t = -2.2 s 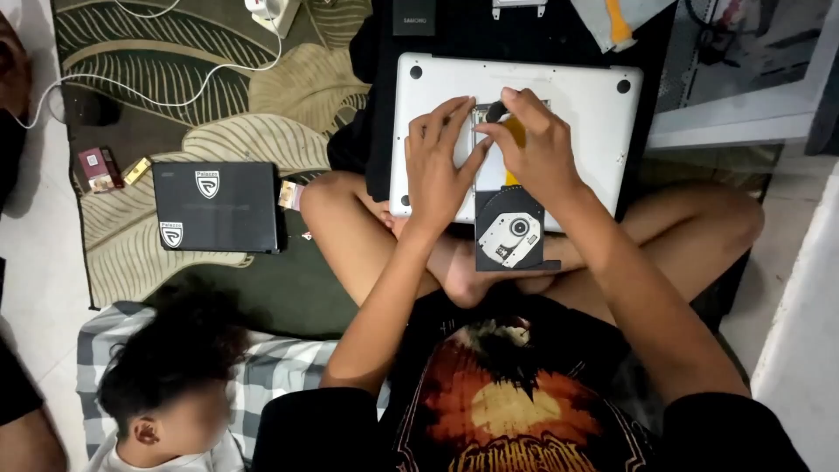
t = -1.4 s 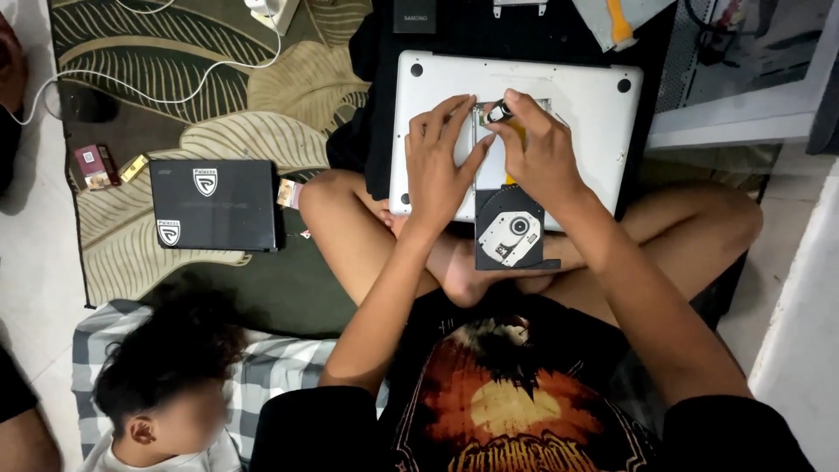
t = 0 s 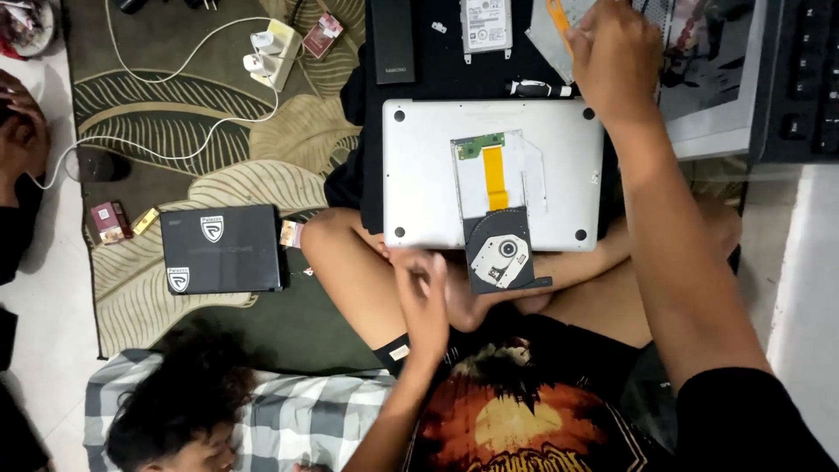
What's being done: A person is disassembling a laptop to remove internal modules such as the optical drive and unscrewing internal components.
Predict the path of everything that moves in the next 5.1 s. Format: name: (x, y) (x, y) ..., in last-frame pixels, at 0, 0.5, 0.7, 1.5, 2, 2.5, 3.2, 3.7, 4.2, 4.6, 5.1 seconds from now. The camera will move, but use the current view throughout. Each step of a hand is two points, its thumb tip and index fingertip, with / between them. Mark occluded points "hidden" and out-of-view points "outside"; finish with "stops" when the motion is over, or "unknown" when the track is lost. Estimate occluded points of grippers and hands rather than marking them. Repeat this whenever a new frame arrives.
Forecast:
laptop optical drive: (498, 212) (490, 215) (478, 230) (471, 239) (477, 239) (471, 245) (484, 241) (471, 223) (491, 256) (482, 241) (479, 246)
small orange brush: (558, 18) (515, 76) (453, 191) (476, 193) (498, 194) (531, 215) (514, 258) (493, 259) (469, 241) (456, 250) (479, 235)
left hand: (439, 264)/(432, 267) (470, 284)/(469, 286) (459, 276)/(444, 286) (448, 281)/(441, 260) (427, 258)/(403, 236) (470, 228)/(457, 228) (413, 196)/(465, 190) (374, 203)/(413, 180) (397, 186)/(480, 185) (399, 181)/(473, 183) (390, 184)/(464, 180)
right hand: (579, 31)/(587, 30) (546, 48)/(543, 44) (472, 189)/(486, 171) (463, 195)/(460, 198) (533, 157)/(534, 156) (558, 173)/(561, 171) (523, 209)/(530, 210) (504, 221)/(507, 219) (507, 176)/(504, 177) (471, 215)/(465, 217) (521, 165)/(519, 166)

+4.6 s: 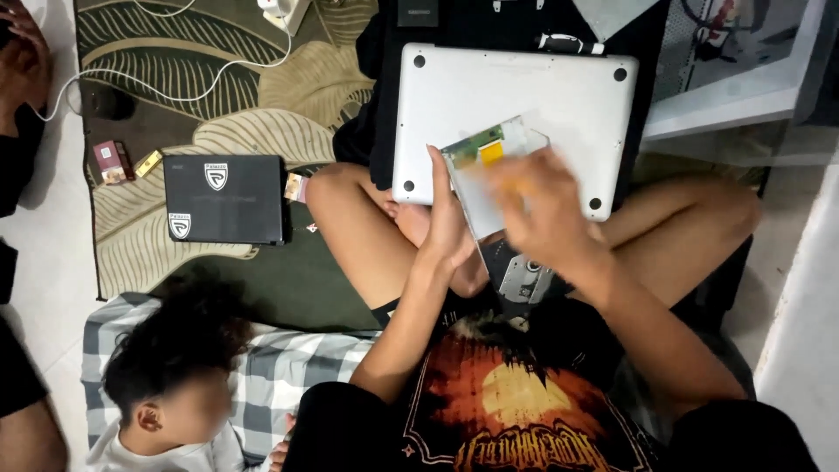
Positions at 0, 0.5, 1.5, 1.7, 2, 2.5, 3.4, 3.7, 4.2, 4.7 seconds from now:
laptop optical drive: (498, 210) (496, 214) (480, 193) (489, 187) (501, 185) (489, 193) (482, 187) (487, 188) (484, 192) (463, 173)
small orange brush: (498, 184) (549, 136) (530, 187) (492, 231) (491, 205) (485, 188) (495, 204) (501, 199) (505, 186) (538, 212)
left hand: (419, 140)/(494, 150) (409, 142)/(484, 146) (380, 143)/(421, 148) (395, 119)/(429, 151) (413, 131)/(457, 139) (416, 163)/(481, 157) (392, 167)/(437, 144) (401, 166)/(456, 136) (406, 132)/(430, 153) (353, 147)/(406, 127)
right hand: (490, 181)/(485, 181) (548, 131)/(546, 131) (521, 179)/(525, 185) (490, 227)/(486, 233) (486, 201)/(484, 202) (484, 187)/(475, 185) (499, 199)/(487, 204) (497, 197)/(491, 196) (497, 185)/(494, 186) (519, 211)/(524, 208)

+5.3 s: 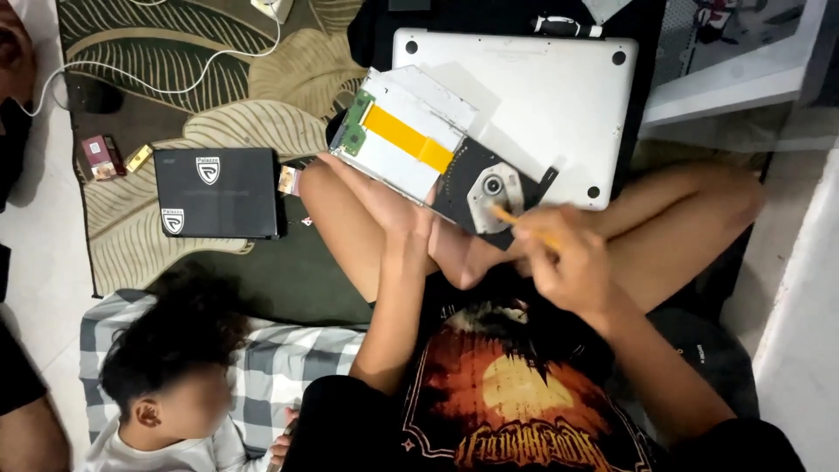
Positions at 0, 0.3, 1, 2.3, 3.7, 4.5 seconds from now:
laptop optical drive: (437, 156) (436, 151) (483, 185) (490, 190) (491, 162) (509, 159)
small orange brush: (527, 228) (537, 230) (569, 251) (577, 241) (529, 222) (567, 231)
left hand: (320, 157)/(367, 121) (328, 161)/(372, 128) (377, 167)/(414, 147) (482, 193)/(455, 148) (472, 139)/(439, 130) (501, 169)/(458, 131)
right hand: (522, 231)/(519, 225) (526, 229)/(529, 224) (547, 261)/(549, 225) (543, 221)/(541, 225) (502, 204)/(515, 178) (592, 207)/(555, 211)

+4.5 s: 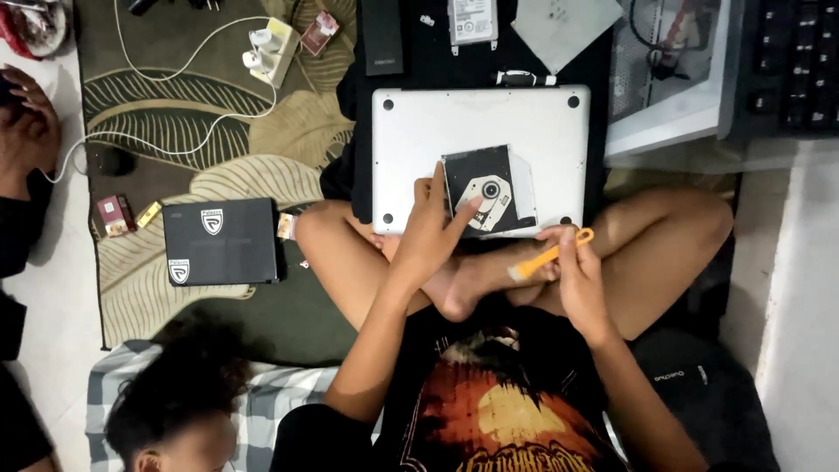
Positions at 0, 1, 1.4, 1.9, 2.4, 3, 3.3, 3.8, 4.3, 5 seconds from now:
small orange brush: (548, 256) (493, 174) (483, 162) (475, 191) (523, 155) (507, 236) (505, 226) (507, 222) (503, 244) (507, 249)
left hand: (479, 201)/(439, 168) (491, 246)/(450, 147) (493, 247)/(450, 147) (490, 247)/(448, 147) (490, 247)/(447, 150) (496, 238)/(451, 142) (496, 238)/(455, 143) stops
right hand: (569, 232)/(536, 237) (487, 174)/(479, 168) (485, 161)/(477, 167) (477, 202)/(467, 203) (521, 152)/(515, 154) (509, 239)/(502, 238) (499, 225)/(498, 229) (501, 217)/(495, 222) (506, 233)/(476, 217) (492, 246)/(486, 227)

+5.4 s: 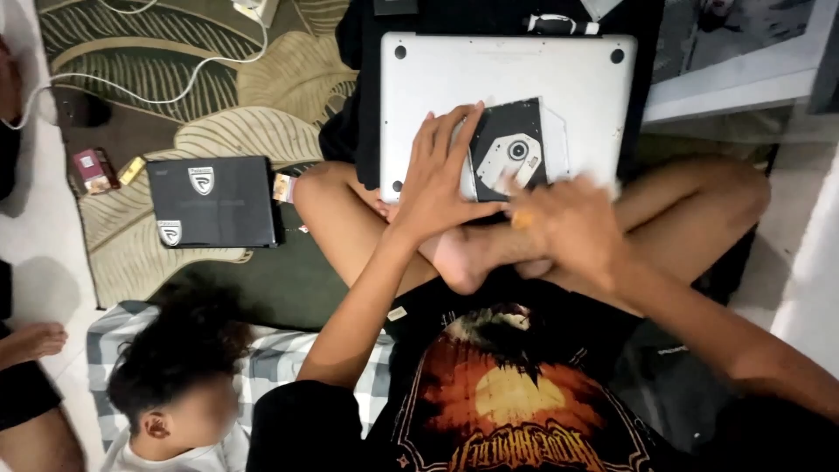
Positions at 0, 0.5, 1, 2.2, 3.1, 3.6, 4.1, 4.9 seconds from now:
small orange brush: (527, 218) (522, 226) (528, 219) (543, 213) (547, 210) (603, 185) (591, 147) (568, 151)
left hand: (517, 208)/(479, 102) (513, 204)/(478, 100) (513, 207)/(476, 101) (510, 211)/(481, 104) (504, 212)/(481, 110) (507, 211)/(492, 117) stops
right hand: (506, 222)/(510, 194) (502, 228)/(495, 197) (525, 216)/(501, 186) (529, 220)/(518, 174) (539, 202)/(522, 169) (604, 166)/(574, 167) (611, 139)/(584, 151) (578, 139)/(557, 151)

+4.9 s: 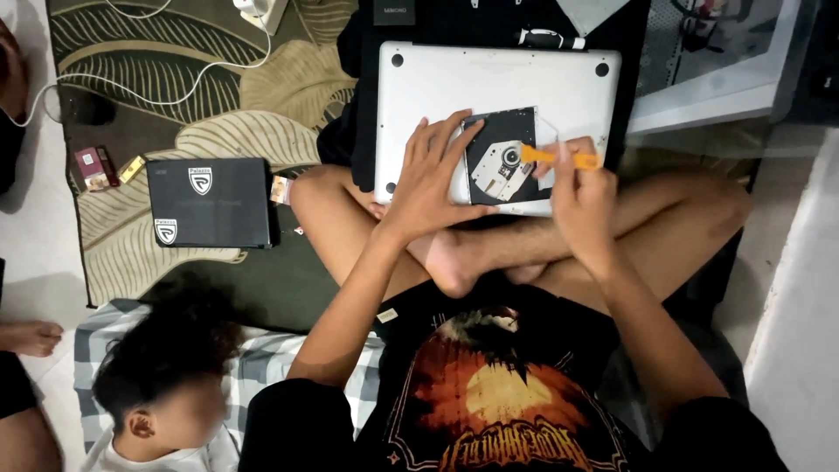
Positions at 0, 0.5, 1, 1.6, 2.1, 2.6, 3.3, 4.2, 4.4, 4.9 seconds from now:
small orange brush: (557, 157) (570, 142) (558, 189) (502, 160) (515, 131) (493, 147) (506, 141) (532, 146) (541, 158) (557, 204)
left hand: (502, 215)/(483, 121) (501, 218)/(480, 119) (503, 214)/(476, 117) (498, 218)/(466, 110) (501, 218)/(454, 106) (500, 218)/(455, 106) (500, 215)/(460, 105) (501, 215)/(463, 108) stops
right hand: (566, 146)/(547, 158) (562, 138)/(567, 141) (548, 182)/(544, 182) (498, 157)/(495, 164) (510, 117)/(499, 127) (480, 147)/(481, 156) (495, 151)/(486, 151) (522, 144)/(512, 142) (536, 159)/(523, 160) (548, 209)/(532, 208)

